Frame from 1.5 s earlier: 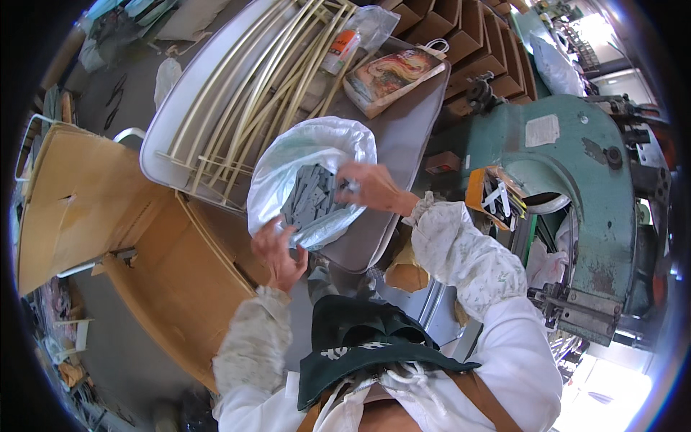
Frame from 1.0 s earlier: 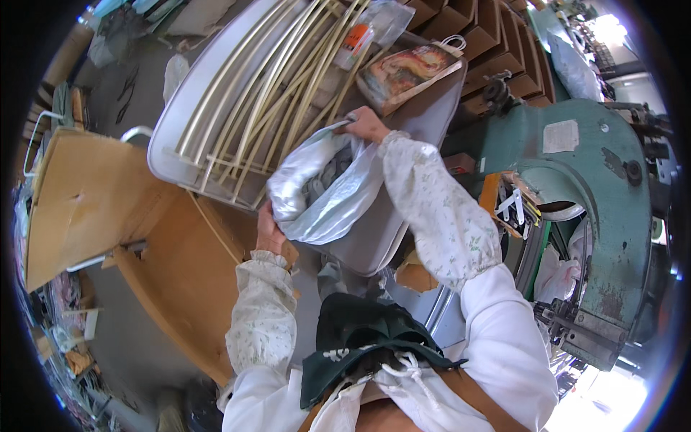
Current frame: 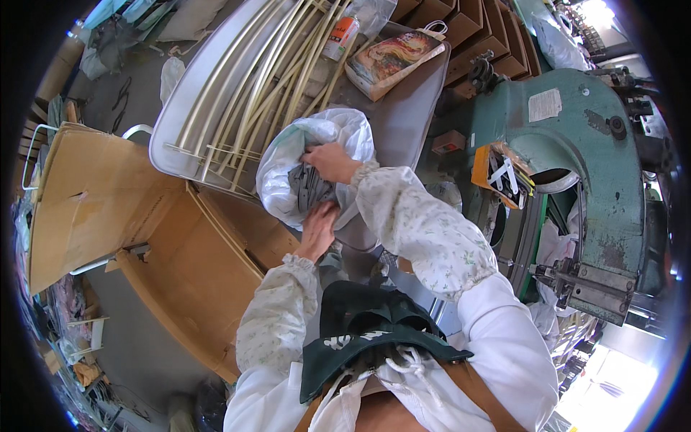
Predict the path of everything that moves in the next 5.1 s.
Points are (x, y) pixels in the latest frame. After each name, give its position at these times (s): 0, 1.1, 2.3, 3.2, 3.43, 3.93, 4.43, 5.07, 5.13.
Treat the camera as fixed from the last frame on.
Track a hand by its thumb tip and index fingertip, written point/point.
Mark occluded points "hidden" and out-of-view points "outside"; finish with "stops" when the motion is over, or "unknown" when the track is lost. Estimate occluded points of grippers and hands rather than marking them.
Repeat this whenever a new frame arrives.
bunch of long white metal strips: hidden (314, 161) (461, 285) (482, 273) (484, 269) (471, 268) (479, 270) stops
short white metal strip: hidden hidden (511, 278) (512, 267) (511, 267) (500, 253) (500, 253) (491, 271) (484, 266)
left hand: (329, 218)/(335, 211) (305, 146)/(316, 156) (468, 286)/(466, 287) (491, 269)/(487, 270) (493, 262)/(490, 265) (480, 265)/(476, 267) (489, 267)/(486, 268) stops
right hand: (317, 167)/(307, 161) (330, 147)/(326, 135) (504, 282)/(504, 265) (511, 266)/(499, 268) (506, 262)/(499, 277) (520, 258)/(510, 257) (483, 231)/(482, 226) (507, 253)/(508, 242) (498, 249)/(500, 236)

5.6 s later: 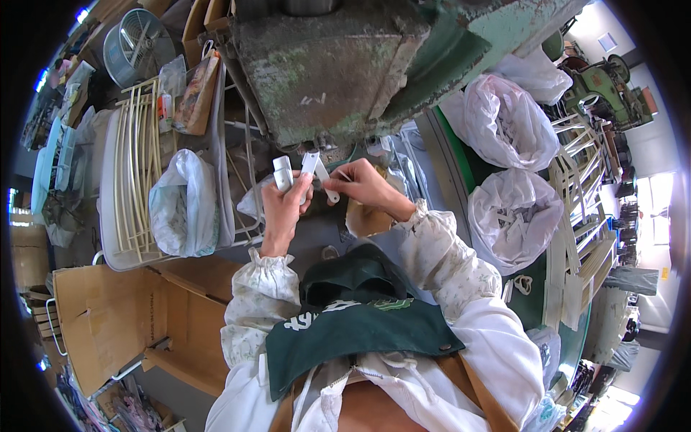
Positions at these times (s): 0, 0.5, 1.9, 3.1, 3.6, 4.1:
bunch of long white metal strips: (294, 180) (289, 177) (286, 177) (289, 190) (278, 207) (267, 185)
short white metal strip: (327, 181) (328, 172) (336, 169) stops
left hand: (309, 172)/(310, 177) (307, 171)/(308, 180) (302, 170)/(306, 171) (302, 173)/(307, 165) (283, 197)/(285, 188) (270, 174)/(273, 167)
right hand: (326, 180)/(331, 185) (332, 176)/(334, 185) (325, 147)/(331, 140) (335, 151)/(334, 147) (326, 93)/(323, 88) (327, 92)/(318, 88)

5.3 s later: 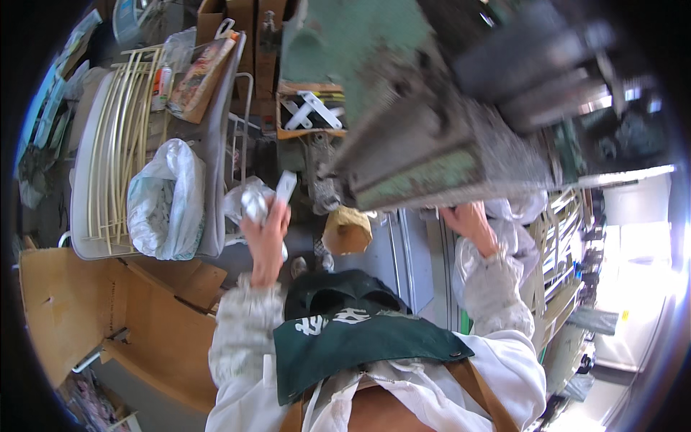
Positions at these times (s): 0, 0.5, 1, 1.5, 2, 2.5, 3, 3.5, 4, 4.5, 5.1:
bunch of long white metal strips: (268, 205) (347, 277) (386, 277) (385, 261) (342, 269) (339, 271) (281, 245) (274, 228) (296, 224) (307, 209) (294, 213)
thin metal hand tool: hidden (407, 285) (408, 279) (404, 266) (372, 269) (367, 271) (420, 199) hidden hidden hidden hidden
left hand: (285, 198)/(287, 194) (366, 276)/(364, 271) (393, 280)/(391, 271) (386, 266)/(385, 259) (346, 271)/(340, 270) (338, 274)/(327, 275) (295, 244)/(291, 249) (284, 219)/(287, 222) (312, 213)/(317, 217) (327, 199)/(328, 205) (316, 206)/(317, 208)
right hand: (442, 201)/(441, 197) (421, 295)/(422, 287) (417, 291)/(413, 295) (409, 278)/(415, 281) (376, 273)/(380, 282) (373, 274)/(379, 276) (410, 203)/(410, 203) (347, 160)/(350, 154) (363, 170)/(357, 168) (350, 209)/(348, 210) (350, 214)/(349, 218)

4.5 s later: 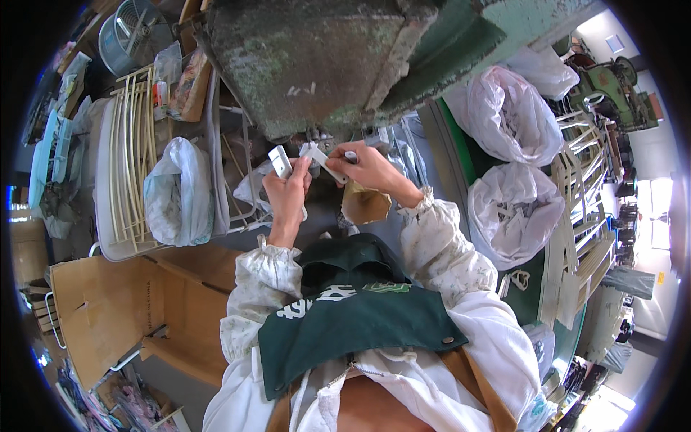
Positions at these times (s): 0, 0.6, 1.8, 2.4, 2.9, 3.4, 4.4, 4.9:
bunch of long white metal strips: (289, 168) (275, 173) (279, 182) (274, 180) (278, 233) (307, 206) (321, 231) (293, 194)
short white metal strip: (328, 165) (329, 163) (326, 166) (327, 159) (520, 193) hidden hidden hidden
short white metal strip: (351, 157) (353, 159) (349, 160) (357, 157) (342, 153) (327, 150) (331, 156) (331, 156)
left hand: (306, 156)/(310, 162) (294, 163)/(297, 166) (297, 169)/(300, 172) (291, 163)/(294, 167) (278, 227)/(287, 215) (305, 197)/(316, 185) (319, 222)/(327, 227) (297, 182)/(308, 187)
right hand: (331, 163)/(333, 165) (331, 167)/(334, 173) (326, 167)/(329, 176) (328, 163)/(332, 172) (520, 209)/(515, 211) (334, 159)/(326, 153) (346, 144)/(347, 143) (336, 124)/(338, 124)

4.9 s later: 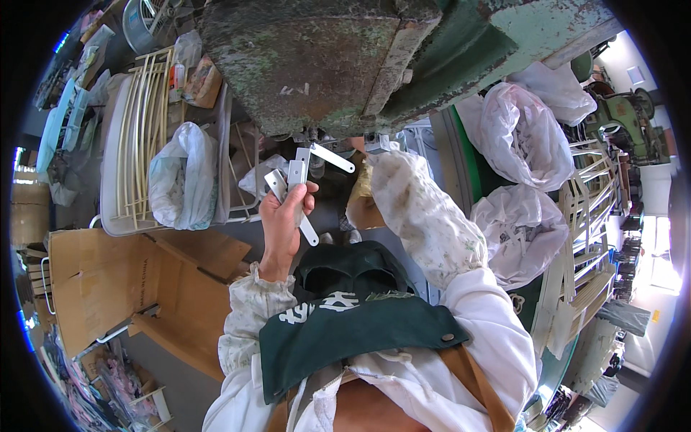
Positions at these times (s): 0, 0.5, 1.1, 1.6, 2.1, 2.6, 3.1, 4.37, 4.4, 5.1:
bunch of long white metal strips: (292, 192) (289, 184) (293, 175) (286, 181) (280, 179) (318, 249) (342, 254) (474, 204) (474, 202) (480, 182)
short white metal strip: (333, 158) (333, 158) (333, 158) (334, 164) (331, 169) (511, 166) hidden hidden hidden hidden
white woven sack of short strips: (519, 237) (519, 237) (519, 237) (519, 237) (519, 237) (519, 237) (519, 237) (520, 232) (523, 231) (532, 227)
left hand: (297, 181)/(308, 186) (297, 170)/(302, 170) (304, 161)/(310, 164) (299, 172)/(303, 176) (296, 171)/(299, 173) (323, 245)/(325, 247) (349, 254)/(347, 258) (481, 219)/(473, 206) (480, 216)/(472, 202) (492, 194)/(487, 190)
right hand: (344, 126)/(346, 126) (320, 144)/(319, 146) (335, 143)/(330, 138) (337, 166)/(339, 176) (334, 165)/(339, 180) (507, 169)/(495, 169) (494, 238)/(522, 239) (539, 234)/(540, 230) (550, 231)/(551, 227) (517, 233)/(522, 223)

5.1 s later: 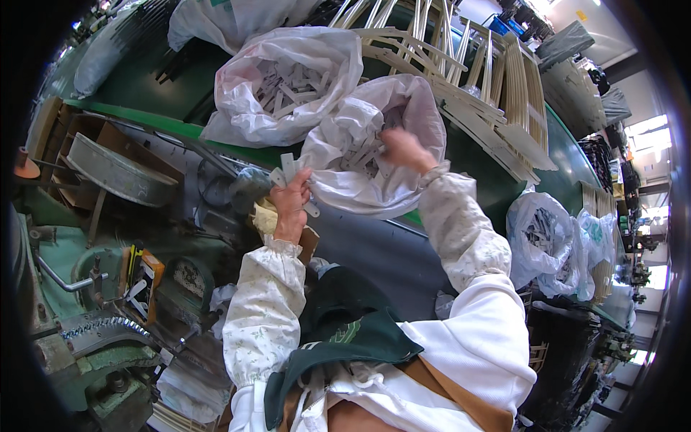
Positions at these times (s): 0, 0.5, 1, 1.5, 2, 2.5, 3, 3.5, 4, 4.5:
bunch of long white metal strips: (290, 178) (285, 193) (282, 182) (281, 176) (291, 153) (248, 196) (292, 241) (269, 292) (263, 325) (281, 273)
small bunch of short white strips: hidden hidden hidden hidden hidden hidden hidden (382, 147) (303, 251) (322, 235)
left hand: (311, 170)/(304, 172) (305, 187)/(296, 185) (302, 178)/(296, 179) (304, 170)/(288, 161) (312, 152)/(306, 153) (267, 185)/(260, 190) (309, 235)/(303, 238) (275, 283)/(278, 283) (268, 313)/(265, 317) (290, 268)/(281, 275)
right hand: (384, 146)/(378, 131) (391, 158)/(380, 139) (373, 156)/(365, 143) (393, 108)/(393, 100) (374, 144)/(366, 132) (370, 179)/(354, 164) (350, 171)/(333, 159) (379, 156)/(372, 151) (303, 257)/(307, 254) (315, 242)/(321, 233)

